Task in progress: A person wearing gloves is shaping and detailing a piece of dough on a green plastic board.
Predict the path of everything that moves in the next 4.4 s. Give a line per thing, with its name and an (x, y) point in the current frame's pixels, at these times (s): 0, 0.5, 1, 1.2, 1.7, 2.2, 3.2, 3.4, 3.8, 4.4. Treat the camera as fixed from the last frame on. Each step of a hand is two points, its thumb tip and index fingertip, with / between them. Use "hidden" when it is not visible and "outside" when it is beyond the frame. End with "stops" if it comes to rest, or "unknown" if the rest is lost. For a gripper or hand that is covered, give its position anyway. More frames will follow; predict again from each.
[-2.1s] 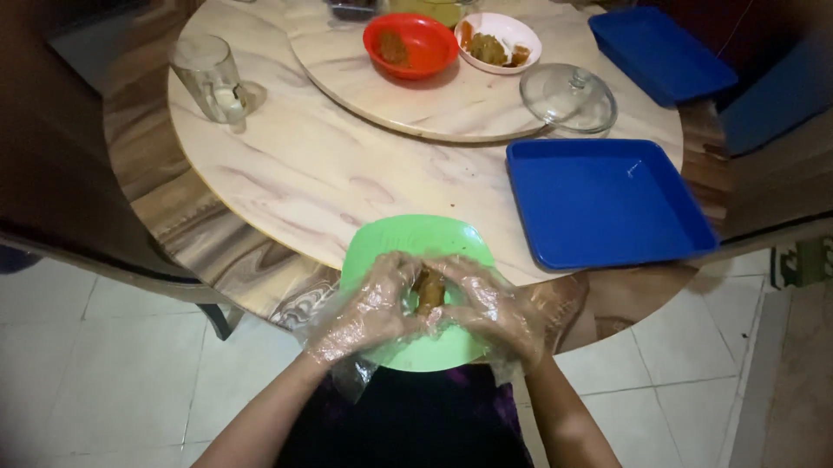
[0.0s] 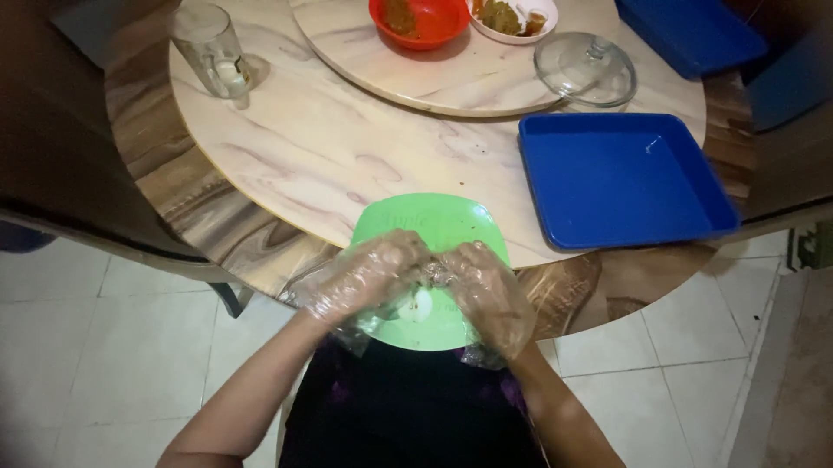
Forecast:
brown piece of dough: (428, 272) (422, 257) (434, 260) (431, 259) (431, 262) (434, 267) (439, 247) (439, 248) (431, 260) (435, 256)
left hand: (427, 281)/(427, 274) (433, 278)/(434, 260) (435, 281)/(435, 256) (431, 287)/(437, 263) (423, 288)/(432, 257) (425, 284)/(435, 261) (426, 262)/(417, 257) (424, 252)/(415, 251) (452, 292)/(448, 247) (429, 265)/(434, 251)
right hand: (484, 268)/(468, 249) (446, 273)/(429, 266) (438, 280)/(442, 249) (435, 281)/(435, 255) (451, 287)/(446, 259) (459, 266)/(449, 229) (453, 254)/(459, 241) (441, 284)/(449, 259) (424, 292)/(425, 230) (443, 268)/(430, 236)

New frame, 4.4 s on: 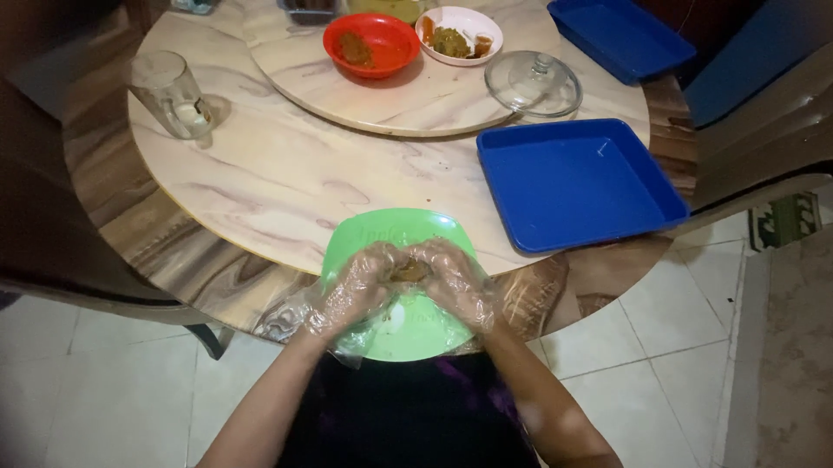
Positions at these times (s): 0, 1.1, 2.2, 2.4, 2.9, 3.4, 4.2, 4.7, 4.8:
left hand: (405, 281)/(409, 267) (396, 285)/(398, 275) (398, 281)/(396, 271) (403, 282)/(402, 274) (402, 279)/(400, 283) (399, 280)/(386, 278) (390, 300)/(398, 284) (384, 292)/(380, 280) (390, 291)/(381, 286)
right hand: (420, 283)/(404, 253) (416, 279)/(420, 275) (423, 281)/(422, 268) (424, 277)/(419, 272) (431, 271)/(420, 269) (413, 268)/(410, 249) (421, 282)/(414, 276) (423, 298)/(424, 276) (418, 310)/(421, 279)

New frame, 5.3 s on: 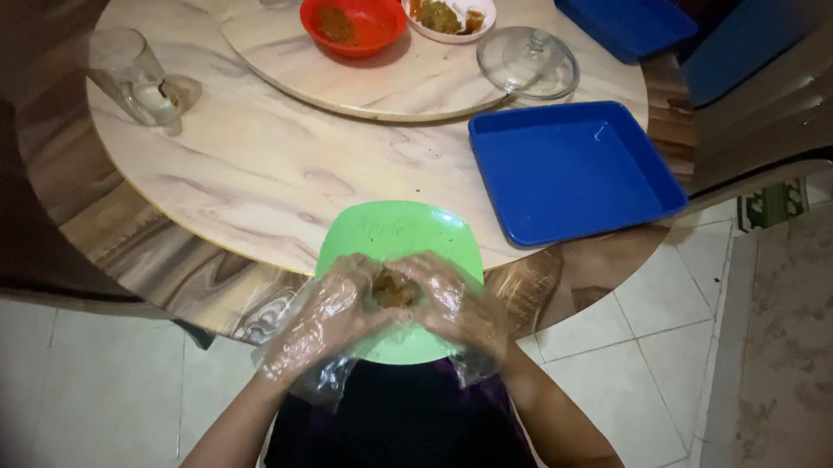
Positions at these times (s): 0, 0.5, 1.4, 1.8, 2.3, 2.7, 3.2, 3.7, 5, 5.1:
brown piece of dough: (393, 290) (396, 286) (394, 295) (398, 283) (398, 282) (396, 287) (405, 261) (403, 271) (398, 279) (392, 286)
left hand: (416, 323)/(392, 282) (382, 295)/(383, 285) (400, 306)/(379, 295) (388, 298)/(388, 291) (384, 313)/(387, 295) (378, 310)/(387, 285) (392, 279)/(401, 260) (395, 292)/(394, 266) (390, 298)/(384, 288) (401, 323)/(393, 300)
right hand: (385, 321)/(389, 273) (396, 292)/(393, 281) (391, 290)/(396, 267) (408, 297)/(399, 287) (395, 288)/(393, 272) (401, 297)/(396, 264) (413, 273)/(409, 257) (414, 295)/(404, 252) (423, 315)/(422, 301) (429, 307)/(419, 303)

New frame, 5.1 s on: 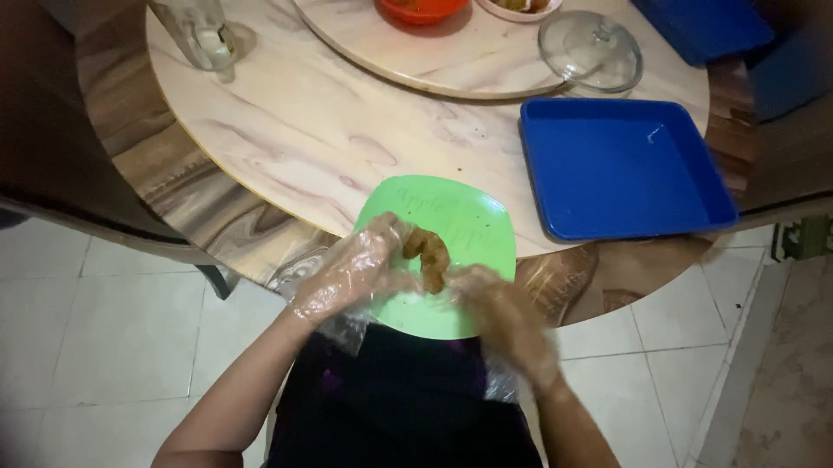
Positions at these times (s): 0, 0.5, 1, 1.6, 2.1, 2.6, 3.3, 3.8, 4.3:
brown piece of dough: (431, 254) (435, 254) (436, 251) (446, 267) (444, 266) (442, 262) (427, 238) (425, 255) (430, 248)
green plastic plate: (435, 256) (435, 256) (435, 256) (443, 267) (441, 264) (444, 267) (420, 253) (419, 253) (421, 246)
left hand: (436, 290)/(429, 267) (427, 278)/(424, 258) (427, 273)/(420, 254) (443, 288)/(438, 270) (439, 271)/(440, 270) (421, 281)/(425, 247) (402, 248)/(402, 232) (417, 277)/(415, 242) (401, 242)/(409, 232)
right hand: (460, 281)/(449, 276) (419, 284)/(417, 229) (423, 269)/(422, 241) (446, 264)/(436, 247) (450, 272)/(447, 259) (455, 281)/(446, 233) (442, 251)/(439, 229) (423, 288)/(419, 232) (451, 268)/(450, 227)

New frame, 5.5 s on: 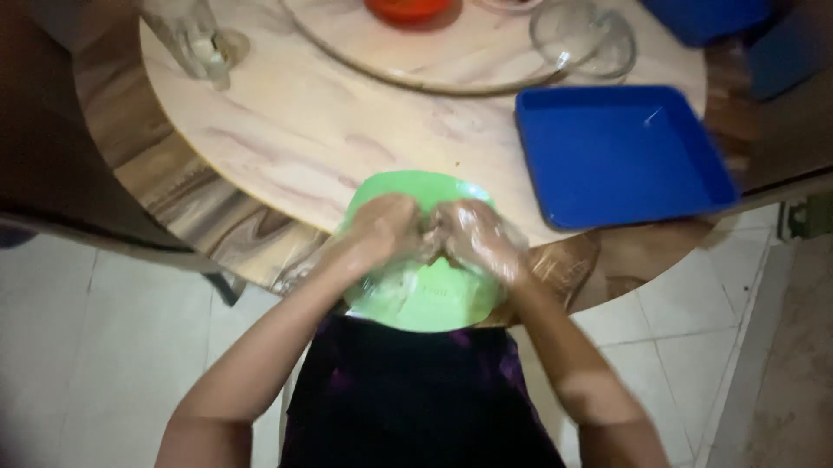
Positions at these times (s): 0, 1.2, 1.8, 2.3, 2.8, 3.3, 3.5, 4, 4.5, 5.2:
brown piece of dough: (432, 242) (432, 252) (430, 241) (427, 244) (427, 258) (433, 259) (434, 260) (444, 250) (411, 238) (413, 236)
green plastic plate: (422, 251) (425, 252) (427, 258) (427, 258) (427, 258) (427, 258) (427, 258) (435, 246) (433, 249) (442, 244)
left hand: (425, 248)/(417, 241) (435, 274)/(436, 253) (421, 264)/(426, 243) (429, 265)/(433, 244) (412, 270)/(418, 257) (426, 279)/(424, 249) (424, 277)/(427, 248) (421, 259)/(435, 231) (410, 252)/(414, 238) (424, 280)/(421, 259)
right hand: (436, 242)/(427, 243) (422, 272)/(429, 230) (434, 253)/(430, 236) (430, 257)/(426, 230) (456, 271)/(442, 232) (454, 334)/(448, 296) (465, 335)/(441, 318) (520, 292)/(512, 272) (423, 248)/(426, 232) (438, 234)/(419, 213)

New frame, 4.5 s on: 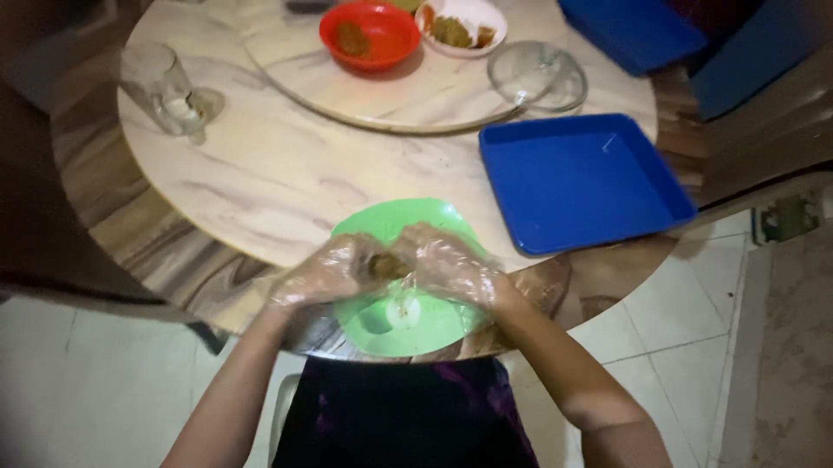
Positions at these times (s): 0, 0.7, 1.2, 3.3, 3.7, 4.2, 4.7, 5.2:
brown piece of dough: (387, 266) (385, 265) (387, 260) (408, 263) (395, 266) (393, 271) (416, 264) (416, 265)
left hand: (385, 280)/(389, 266) (399, 308)/(396, 287) (399, 263)/(395, 260) (407, 290)/(408, 263) (390, 283)/(391, 259) (393, 287)/(392, 280) (412, 294)/(405, 275) (411, 274)/(421, 256)
right hand: (399, 275)/(402, 259) (408, 262)/(390, 241) (406, 279)/(392, 256) (406, 251)/(412, 260) (412, 266)/(410, 262) (403, 279)/(406, 263) (422, 266)/(421, 251) (424, 287)/(408, 262)

